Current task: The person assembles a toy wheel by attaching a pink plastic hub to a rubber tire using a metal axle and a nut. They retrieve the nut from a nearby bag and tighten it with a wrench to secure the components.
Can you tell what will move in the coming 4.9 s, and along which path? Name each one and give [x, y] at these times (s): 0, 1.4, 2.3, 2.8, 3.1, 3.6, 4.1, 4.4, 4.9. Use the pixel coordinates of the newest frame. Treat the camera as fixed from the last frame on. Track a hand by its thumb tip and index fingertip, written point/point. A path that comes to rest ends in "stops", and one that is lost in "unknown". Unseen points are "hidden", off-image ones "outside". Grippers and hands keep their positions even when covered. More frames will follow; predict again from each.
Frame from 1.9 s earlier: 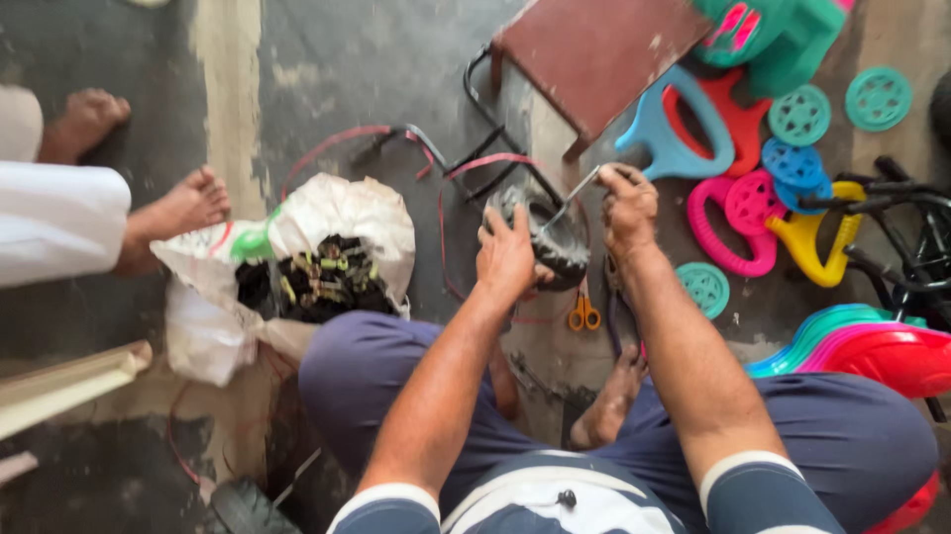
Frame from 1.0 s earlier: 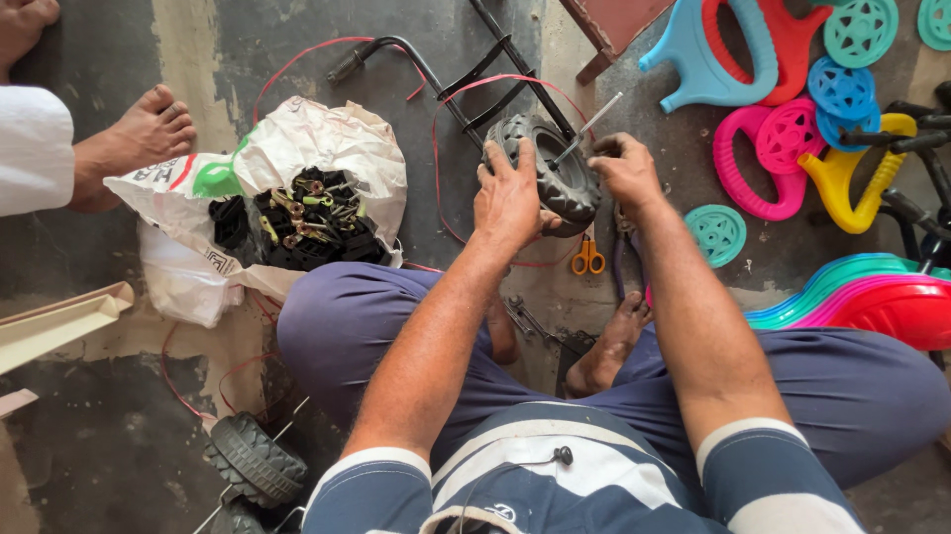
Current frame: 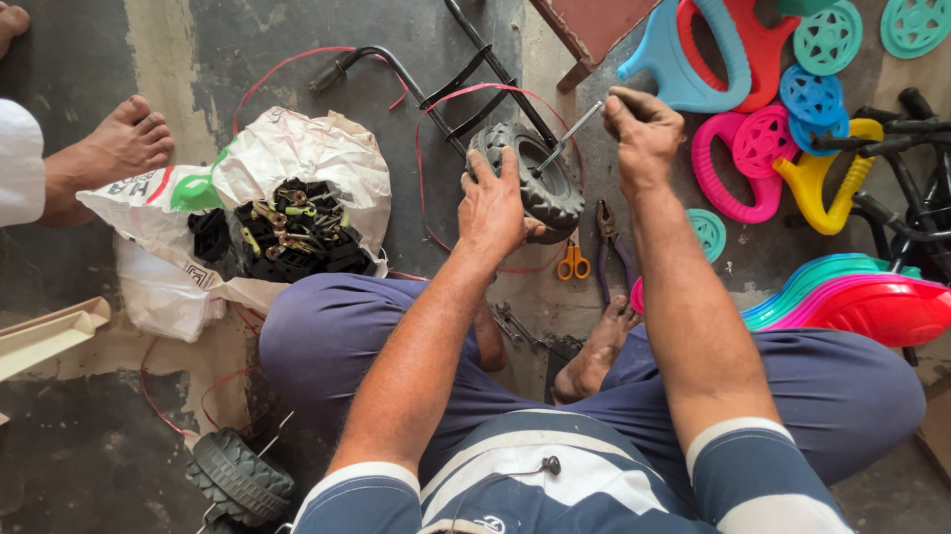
metal axle rod: [571, 135] [552, 163] [562, 151] [564, 154] [585, 135] [584, 139] [580, 144] [581, 138] [579, 146]
pink plastic wheel hub: [639, 295] [644, 298] [585, 123] [576, 127] [546, 164] [572, 164] [558, 180] stops
right hand: [610, 98]/[612, 89] [652, 278]/[645, 266] [598, 136]/[594, 117] [606, 136]/[594, 102] [578, 176]/[555, 143] [569, 194]/[552, 152] [557, 205]/[548, 170] [568, 183]/[573, 167] [540, 186]/[542, 172]

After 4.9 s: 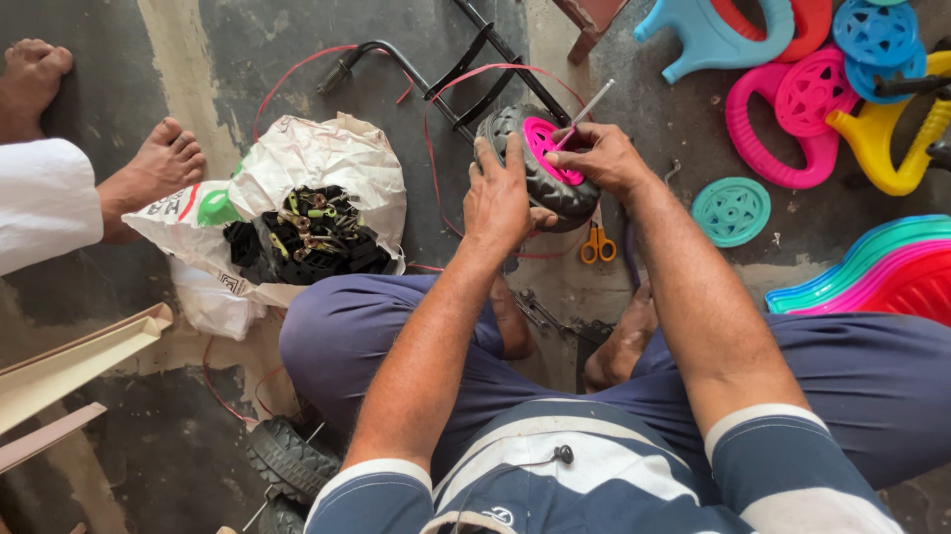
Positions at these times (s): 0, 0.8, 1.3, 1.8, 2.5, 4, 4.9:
black rubber tire: [538, 168] [545, 172] [551, 170] [551, 171] [519, 181] stops
metal axle rod: [585, 110] [590, 117] [586, 118] [587, 121] [573, 127] stops
pink plastic wheel hub: [553, 151] [555, 157] [557, 158] [557, 158] [542, 161] [565, 142] [579, 134]
left hand: [550, 224]/[511, 130] [552, 236]/[535, 139] [546, 239]/[524, 136] [550, 238]/[529, 138] [537, 242]/[508, 129] [542, 242]/[505, 133] [540, 242]/[505, 136]
right hand: [550, 157]/[553, 141] [567, 158]/[559, 149] [560, 165]/[558, 152] [559, 165]/[557, 151] [552, 192]/[560, 126] [565, 181]/[586, 101] [602, 133]/[595, 129]

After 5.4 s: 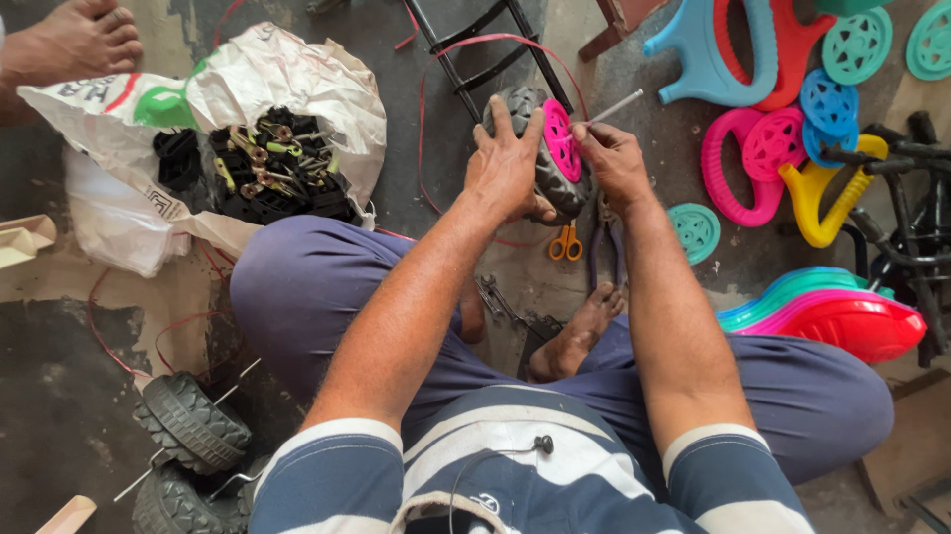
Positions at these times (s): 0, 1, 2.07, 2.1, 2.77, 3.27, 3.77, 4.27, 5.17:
black rubber tire: [539, 156] [533, 158] [526, 154] [529, 152] [524, 157] [519, 163] stops
purple-handled pliers: [605, 242] [605, 242] [605, 242] [605, 242] [600, 234] [579, 250] stops
left hand: [546, 223]/[538, 107] [544, 223]/[557, 127] stops
right hand: [574, 135]/[570, 129] [559, 151]/[560, 136] [608, 166]/[615, 149] [619, 168]/[627, 152] [583, 251]/[592, 229] [582, 259]/[588, 244] [577, 299]/[590, 281] [583, 302]/[582, 288] [580, 295]/[583, 285]

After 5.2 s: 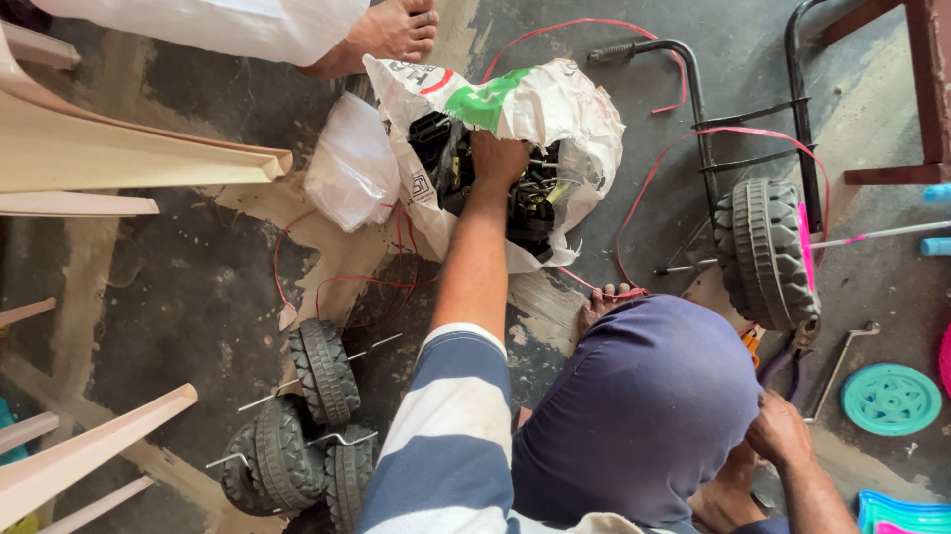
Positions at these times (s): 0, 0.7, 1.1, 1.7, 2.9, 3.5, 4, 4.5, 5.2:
black rubber tire: [765, 254] [765, 254] [765, 254] [765, 254] [764, 258] [759, 246] [755, 244] [749, 246] [745, 234]
metal axle rod: [877, 234] [877, 234] [877, 234] hidden [842, 235] [804, 239] [796, 241] [792, 241] [774, 250]
pink plastic wheel hub: [805, 246] [805, 246] [805, 246] [805, 246] [785, 250] [786, 242] [782, 243] stops
small black nut: hidden hidden hidden [868, 403] [910, 223] [853, 231] [842, 235] [831, 238] [821, 238]
left hand: [523, 136]/[511, 131] [522, 132]/[509, 125] [532, 154]/[526, 139] [869, 439]/[918, 423] [785, 272]/[710, 193] [784, 295]/[722, 187] [783, 294]/[723, 188] [780, 294]/[724, 190] [776, 302]/[730, 194]
right hand: [738, 399]/[739, 389] [733, 402]/[737, 396] [742, 400]/[736, 377] [884, 446]/[870, 389] [922, 222]/[912, 211] [836, 231]/[852, 225] [820, 240]/[851, 243] [817, 244]/[841, 241] [807, 249]/[822, 256]

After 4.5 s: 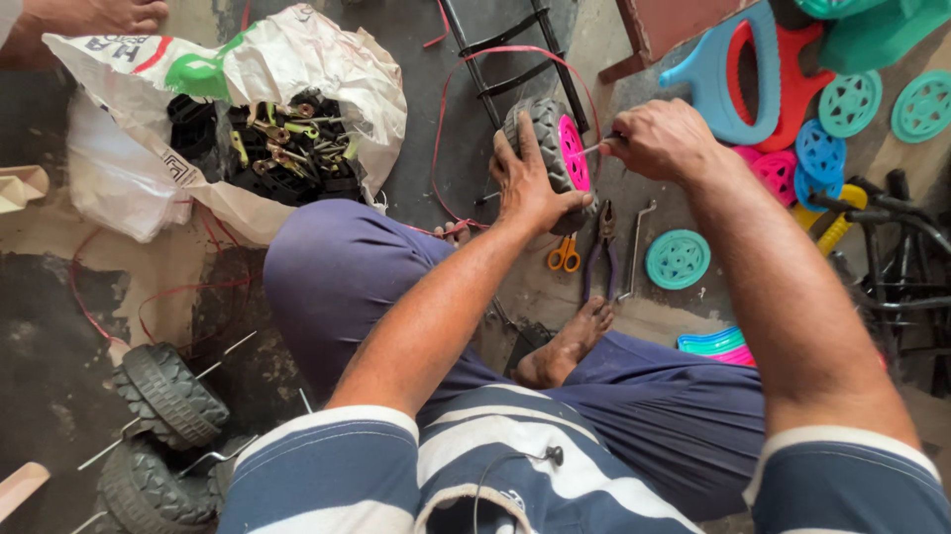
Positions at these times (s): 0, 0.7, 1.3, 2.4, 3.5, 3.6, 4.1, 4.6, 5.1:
black rubber tire: [547, 163] [539, 155] [541, 155] [551, 149] [568, 161] stops
metal axle rod: [590, 148] [581, 164] [613, 145] [615, 131] [617, 123] [613, 117] [612, 122] stops
purple-handled pliers: [602, 249] [602, 249] [602, 249] [602, 249] [611, 226] [633, 209] [651, 170] [651, 167] [658, 148]
left hand: [586, 200]/[516, 113] [583, 209]/[517, 117] [582, 202]/[518, 108] [585, 196]/[519, 100] [613, 199]/[613, 128] [611, 196]/[612, 130] [606, 190]/[614, 127] stops
right hand: [602, 148]/[622, 141] [602, 154]/[616, 156] [604, 151]/[623, 144] [597, 127]/[607, 144] [598, 241]/[621, 225] [613, 225]/[634, 203] [638, 195]/[656, 150] [638, 196]/[659, 153] [659, 176]/[670, 133]

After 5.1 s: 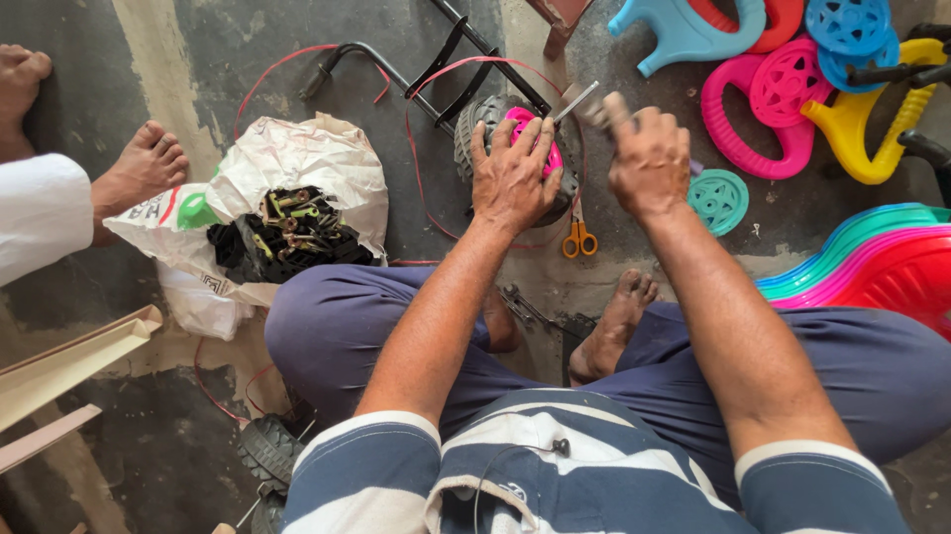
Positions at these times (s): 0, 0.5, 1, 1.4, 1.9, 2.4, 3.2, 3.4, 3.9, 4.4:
black rubber tire: [514, 160] [509, 161] [514, 159] [522, 169] [498, 158] [492, 150] stops
metal axle rod: [575, 102] [570, 104] [577, 105] [569, 120] [546, 160] stops
pink plastic wheel hub: [538, 141] [533, 141] [540, 144] [532, 153] [524, 161] [515, 156] stops
purple-handled pliers: [599, 116] [613, 96] [603, 151] [604, 183] [604, 221] stops
small black nut: hidden hidden hidden [552, 134] [561, 157] hidden hidden hidden [563, 167] [563, 162]
left hand: [558, 171]/[547, 118] [557, 169]/[548, 116] [566, 177]/[542, 111] [522, 134]/[462, 100] [522, 164]/[452, 130] [519, 172]/[451, 131] [527, 175]/[458, 138] stops
right hand: [624, 139]/[614, 94] [622, 150]/[609, 99] [611, 186]/[624, 143] [583, 156]/[596, 127] [561, 170]/[587, 167] [553, 168]/[573, 172] [564, 170]/[584, 173] [557, 168]/[586, 168] [561, 176]/[584, 179] [564, 170]/[578, 172]

